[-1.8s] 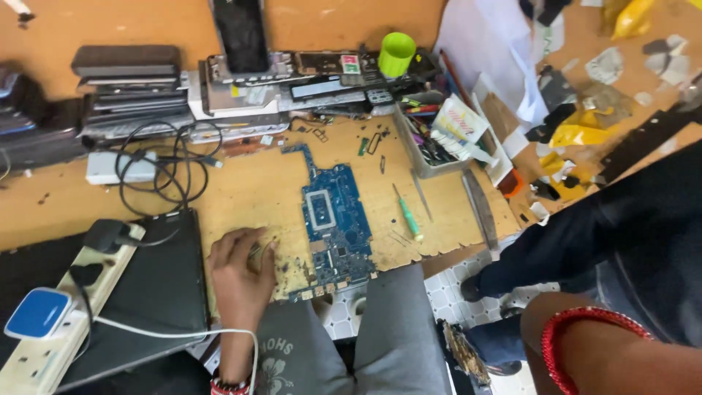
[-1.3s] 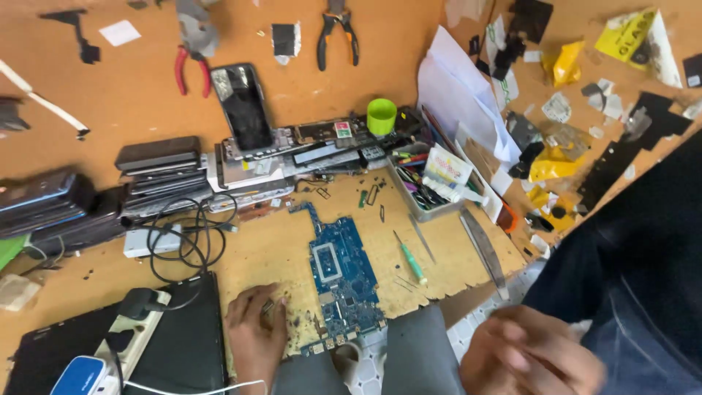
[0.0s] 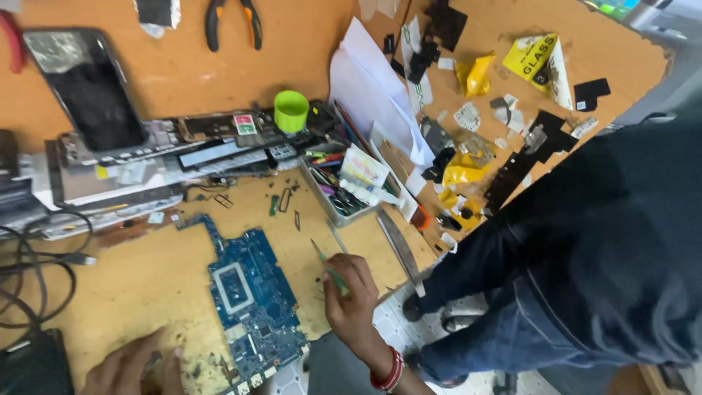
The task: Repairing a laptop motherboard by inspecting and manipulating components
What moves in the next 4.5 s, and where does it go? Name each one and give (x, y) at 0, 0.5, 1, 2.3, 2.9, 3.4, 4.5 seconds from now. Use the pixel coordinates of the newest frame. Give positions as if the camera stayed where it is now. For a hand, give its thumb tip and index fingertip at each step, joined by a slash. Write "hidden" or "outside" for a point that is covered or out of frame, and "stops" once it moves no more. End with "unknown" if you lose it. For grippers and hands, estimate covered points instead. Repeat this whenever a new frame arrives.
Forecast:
left hand: (176, 351)/(163, 330) (180, 350)/(170, 330) (181, 352)/(172, 332) (178, 354)/(170, 334) (178, 345)/(176, 343) (183, 351)/(176, 354) (182, 352)/(178, 356)

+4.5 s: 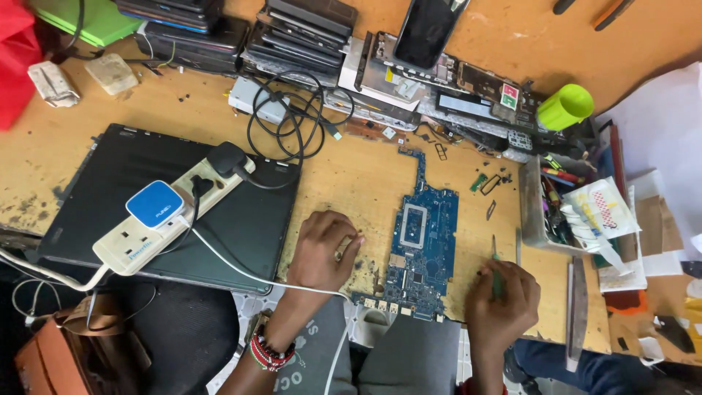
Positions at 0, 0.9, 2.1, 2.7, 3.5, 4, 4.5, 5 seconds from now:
left hand: (361, 238)/(355, 238) (361, 242)/(349, 249) (356, 240)/(345, 246) (358, 240)/(350, 246) (356, 239)/(347, 243) (349, 244)/(353, 244) stops

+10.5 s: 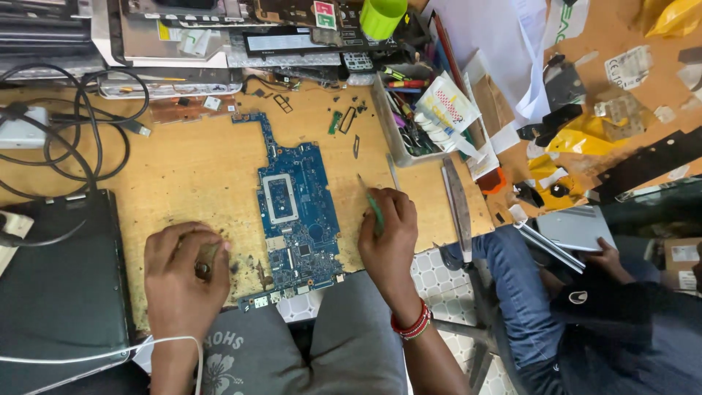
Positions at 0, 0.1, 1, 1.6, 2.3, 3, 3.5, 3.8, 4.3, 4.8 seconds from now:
green-handled screwdriver: (372, 204) (374, 205) (382, 201) (378, 207) (389, 215) (394, 214) (388, 213) (386, 213) (382, 208) (362, 200)
right hand: (375, 210)/(369, 190) (376, 210)/(369, 192) (381, 210)/(372, 190) (391, 213)/(374, 193) (378, 211)/(376, 201) (383, 213)/(375, 211) (375, 213)/(371, 211) (370, 213)/(369, 211) (364, 210)/(366, 208) (372, 214)/(373, 193)

